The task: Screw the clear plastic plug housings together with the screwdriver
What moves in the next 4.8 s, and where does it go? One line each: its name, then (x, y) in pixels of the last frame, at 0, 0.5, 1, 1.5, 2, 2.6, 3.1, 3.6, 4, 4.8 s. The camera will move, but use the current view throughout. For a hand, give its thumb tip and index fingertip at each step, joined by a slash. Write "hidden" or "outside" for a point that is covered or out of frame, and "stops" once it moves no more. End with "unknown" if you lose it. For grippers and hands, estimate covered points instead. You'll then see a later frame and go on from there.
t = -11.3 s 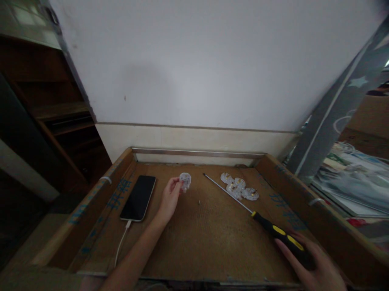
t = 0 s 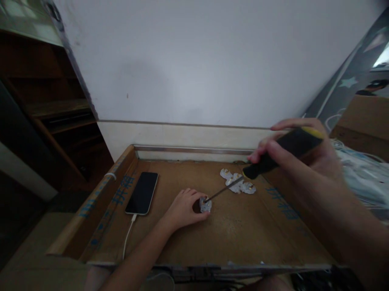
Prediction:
black and yellow screwdriver: (267, 160) (245, 146) (252, 134) (250, 134) (258, 145) (252, 131) (259, 136) (269, 142) (280, 145) (253, 137)
clear plastic plug housing: (205, 205) (209, 205) (218, 208) (218, 208) (219, 208) (218, 206) stops
left hand: (208, 214)/(208, 199) (208, 213)/(207, 199) (165, 183)/(159, 171) (156, 183)/(149, 168) (209, 209)/(210, 197) (210, 207)/(208, 198) (212, 207)/(208, 199) (212, 210)/(213, 195) (213, 211)/(213, 194) (214, 211)/(212, 198)
right hand: (270, 144)/(281, 128) (254, 109)/(235, 116) (235, 113)/(240, 129) (238, 109)/(238, 135) (246, 108)/(244, 124) (236, 104)/(238, 123) (243, 115)/(247, 110) (252, 115)/(248, 112) (271, 111)/(258, 130) (233, 121)/(237, 126)

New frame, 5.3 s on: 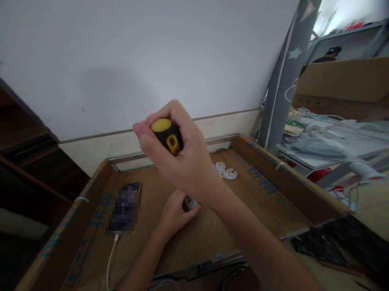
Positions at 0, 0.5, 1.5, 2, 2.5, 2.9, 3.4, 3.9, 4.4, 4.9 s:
black and yellow screwdriver: (168, 139) (148, 144) (185, 132) (187, 134) (175, 139) (173, 151) (184, 151) (217, 162) (241, 154) (226, 150)
clear plastic plug housing: (191, 203) (191, 202) (190, 201) (191, 201) (191, 201) (190, 201) (190, 201) (176, 191) (164, 175) (167, 176)
clear plastic plug housing: (206, 168) (206, 168) (206, 168) (206, 168) (206, 168) (206, 168) (206, 168) (206, 168) (206, 168) (200, 179)
left hand: (198, 206)/(195, 193) (196, 197)/(196, 188) (199, 204)/(197, 192) (199, 204)/(197, 191) (197, 205)/(196, 190) (197, 202)/(196, 194) (198, 205)/(196, 192) (176, 190)/(176, 182) (167, 176)/(166, 170) unknown
right hand: (136, 123)/(153, 129) (120, 133)/(129, 129) (162, 114)/(156, 110) (157, 120)/(167, 118) (139, 129)/(157, 128) (164, 130)/(151, 122) (145, 147)/(166, 153) (231, 116)/(233, 136) (244, 125)/(249, 138) (202, 139)/(214, 148)

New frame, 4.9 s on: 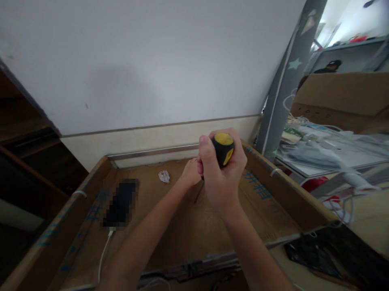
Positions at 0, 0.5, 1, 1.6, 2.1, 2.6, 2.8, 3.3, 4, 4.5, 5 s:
black and yellow screwdriver: (220, 154) (217, 144) (188, 145) (171, 132) (187, 127) (183, 124) (190, 122) (193, 129) (193, 131) stops
clear plastic plug housing: (194, 180) (187, 190) (168, 200) (169, 182) (177, 174) (187, 173) stops
right hand: (198, 141)/(209, 151) (200, 129)/(206, 142) (172, 130)/(183, 145) (157, 117)/(166, 135) (176, 109)/(180, 129) (171, 109)/(179, 128) (180, 105)/(184, 125) (196, 95)/(196, 120) (197, 96)/(192, 118) (215, 92)/(193, 120) (198, 96)/(189, 112)

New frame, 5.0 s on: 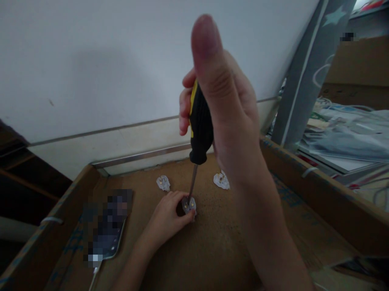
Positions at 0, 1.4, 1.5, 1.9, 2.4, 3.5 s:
black and yellow screwdriver: (201, 131) hidden hidden hidden (190, 132) (226, 112)
clear plastic plug housing: (190, 205) (193, 207) (194, 206) (193, 207) (198, 207) (197, 207)

